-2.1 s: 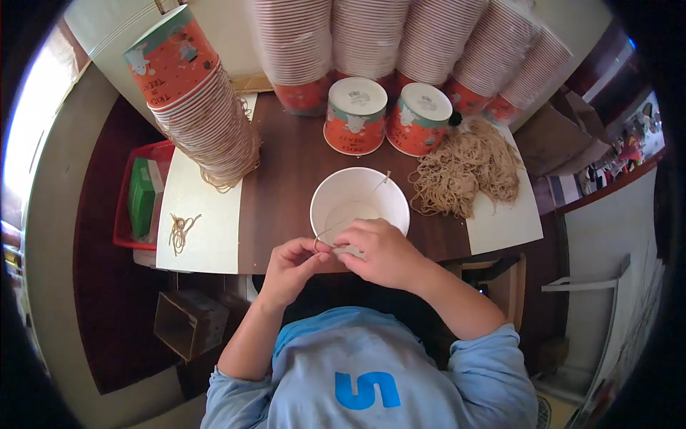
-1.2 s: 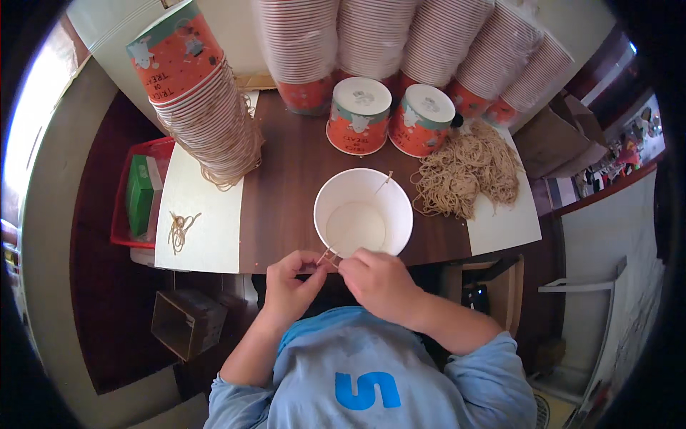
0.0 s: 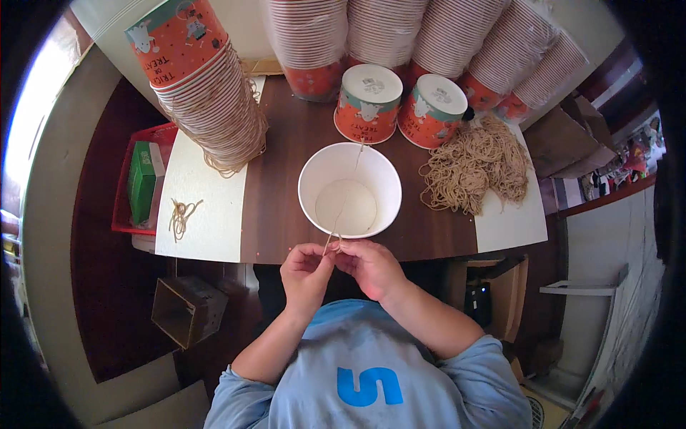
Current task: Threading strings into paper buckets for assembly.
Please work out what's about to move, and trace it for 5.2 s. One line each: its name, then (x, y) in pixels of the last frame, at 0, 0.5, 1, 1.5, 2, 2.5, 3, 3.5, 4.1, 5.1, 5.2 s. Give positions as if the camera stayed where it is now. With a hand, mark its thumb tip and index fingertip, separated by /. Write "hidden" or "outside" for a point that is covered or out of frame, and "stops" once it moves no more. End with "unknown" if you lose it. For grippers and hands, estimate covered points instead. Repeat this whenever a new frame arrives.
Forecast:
left hand: (330, 254)/(325, 249) (339, 260)/(334, 253) (331, 255)/(331, 251) (323, 251)/(326, 247) (329, 248)/(331, 248) (327, 250)/(331, 247) (341, 249)/(346, 244) (343, 249)/(345, 248) (335, 255)/(341, 256) (330, 262)/(324, 262) (326, 262)/(321, 263)
right hand: (346, 242)/(333, 243) (346, 243)/(337, 245) (349, 238)/(336, 238) (350, 241)/(340, 241) (352, 252)/(355, 245) (351, 252)/(353, 249) (355, 254)/(356, 249) (359, 250)/(358, 247) (360, 249)/(361, 246) (346, 256)/(342, 249) (348, 253)/(345, 246)

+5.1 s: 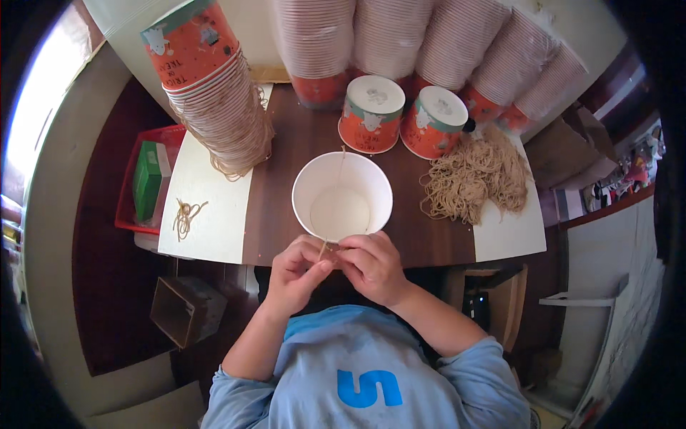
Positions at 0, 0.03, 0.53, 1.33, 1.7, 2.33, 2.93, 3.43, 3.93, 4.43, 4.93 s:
orange and teal paper bucket: (342, 197) (341, 197) (349, 188) (218, 97) outside (191, 24) (189, 37) stops
orange and teal paper bucket: (371, 115) (371, 115) (371, 115) (371, 115) (371, 115) (371, 115) (361, 112) (339, 196) (354, 207) stops
piece of tan twine: hidden hidden hidden hidden hidden hidden hidden hidden hidden (453, 141) (394, 210)
left hand: (329, 264)/(323, 264) (325, 264)/(320, 265) (288, 239)/(292, 244) (203, 186)/(188, 117) (140, 32)/(112, 12) (192, 48)/(162, 43) (279, 189)/(265, 170) (295, 214)/(296, 187) (307, 222)/(292, 193) (360, 182)/(360, 159) (368, 227)/(382, 235)
right hand: (345, 260)/(342, 252) (347, 257)/(344, 250) (352, 237)/(352, 232) (345, 127)/(300, 60) outside (215, 50)/(226, 32) (382, 136)/(387, 128) (403, 206)/(403, 203) (424, 176)/(423, 173) (455, 132)/(457, 128) (414, 192)/(416, 187)

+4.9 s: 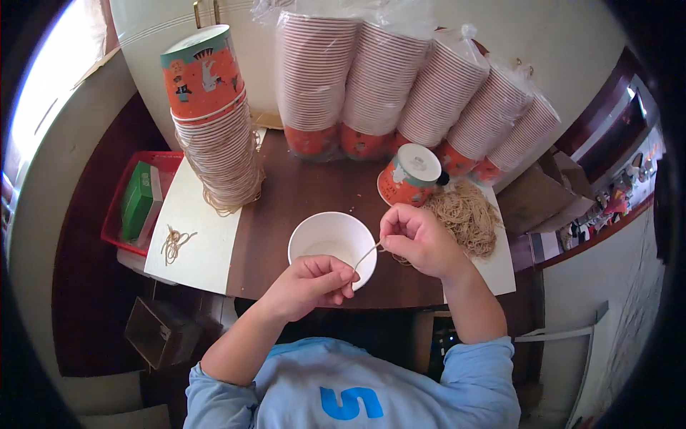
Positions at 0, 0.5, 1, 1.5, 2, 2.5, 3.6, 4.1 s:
orange and teal paper bucket: (332, 245) (332, 245) (332, 245) (332, 245) (332, 245) (332, 245) (335, 297) (336, 323)
piece of tan twine: (367, 255) (344, 283) (341, 291) (341, 304) (339, 308) (369, 235) (380, 267) (384, 272)
left hand: (344, 268)/(356, 276) (337, 283)/(340, 291) (332, 285)/(343, 300) (335, 306)/(341, 312) (331, 312)/(334, 314) (295, 268)/(282, 244) (303, 267)/(311, 258) (318, 281)/(328, 276)
right hand: (384, 241)/(386, 237) (341, 300)/(329, 268) (353, 294)/(351, 289) (350, 310)/(349, 305) (346, 315)/(345, 309) (361, 239)/(364, 234) (379, 270)/(381, 266) (380, 277)/(382, 275)

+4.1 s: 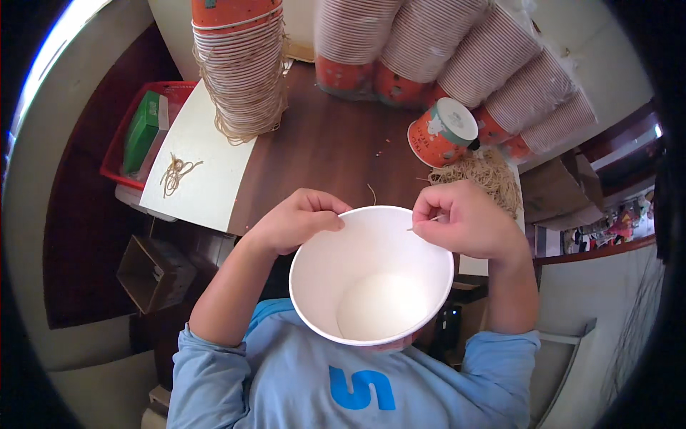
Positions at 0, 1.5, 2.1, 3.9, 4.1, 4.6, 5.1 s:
orange and teal paper bucket: (372, 277) (383, 216) (383, 220) (360, 283) (356, 292) stops
piece of tan twine: (427, 223) (434, 246) (438, 255) (400, 255) (396, 258) stops
left hand: (343, 225)/(354, 220) (329, 250)/(330, 203) (327, 242)/(327, 204) (330, 236)/(335, 233) (336, 240)/(330, 244) (329, 249)/(327, 245) (339, 254)/(328, 244)
right hand: (422, 228)/(423, 227) (436, 250)/(440, 244) (434, 258)/(443, 251) (407, 260)/(407, 255) (398, 264)/(397, 259) stops

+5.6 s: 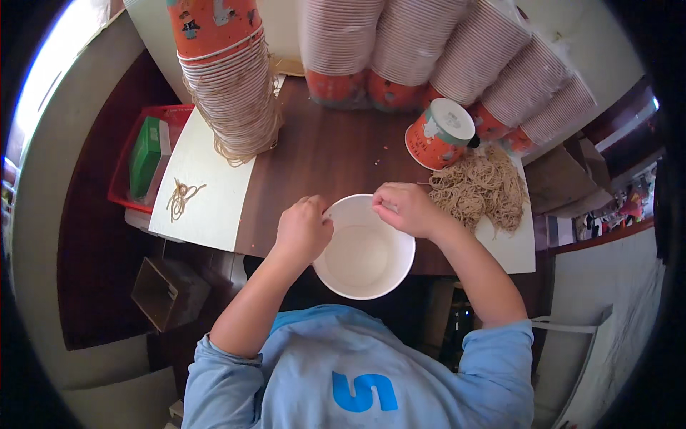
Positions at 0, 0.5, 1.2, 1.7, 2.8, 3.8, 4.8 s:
orange and teal paper bucket: (363, 248) (368, 235) (370, 236) (371, 236) (339, 177) (338, 182) (317, 173)
piece of tan twine: (413, 184) (406, 199) (402, 203) (401, 204) (326, 224) (333, 233) (318, 222)
left hand: (330, 218)/(320, 211) (326, 220)/(324, 213) (319, 211)/(323, 209) (322, 212)/(326, 207) (309, 239)/(314, 242) (327, 257)/(325, 244) (311, 227)/(317, 227)
right hand: (379, 209)/(381, 205) (353, 214)/(355, 212) (340, 210)/(344, 214) (338, 208)/(341, 214) (358, 233)/(363, 233) (334, 246)/(337, 243) (327, 223)/(325, 216)

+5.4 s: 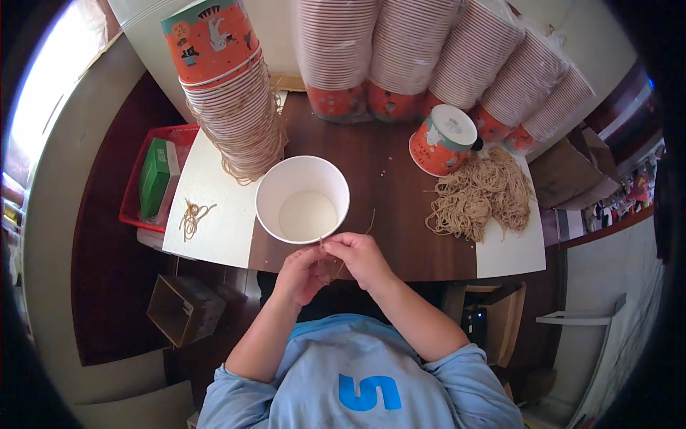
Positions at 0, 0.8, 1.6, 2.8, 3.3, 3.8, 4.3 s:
piece of tan twine: (334, 268) (323, 250) (324, 247) (329, 264) (327, 261) (322, 250) (320, 248)
left hand: (321, 247)/(328, 251) (320, 249)/(320, 251) (323, 250)/(316, 248) (316, 249)/(319, 250) (319, 249)/(321, 252) (318, 250)/(319, 251) (321, 256)/(314, 249)

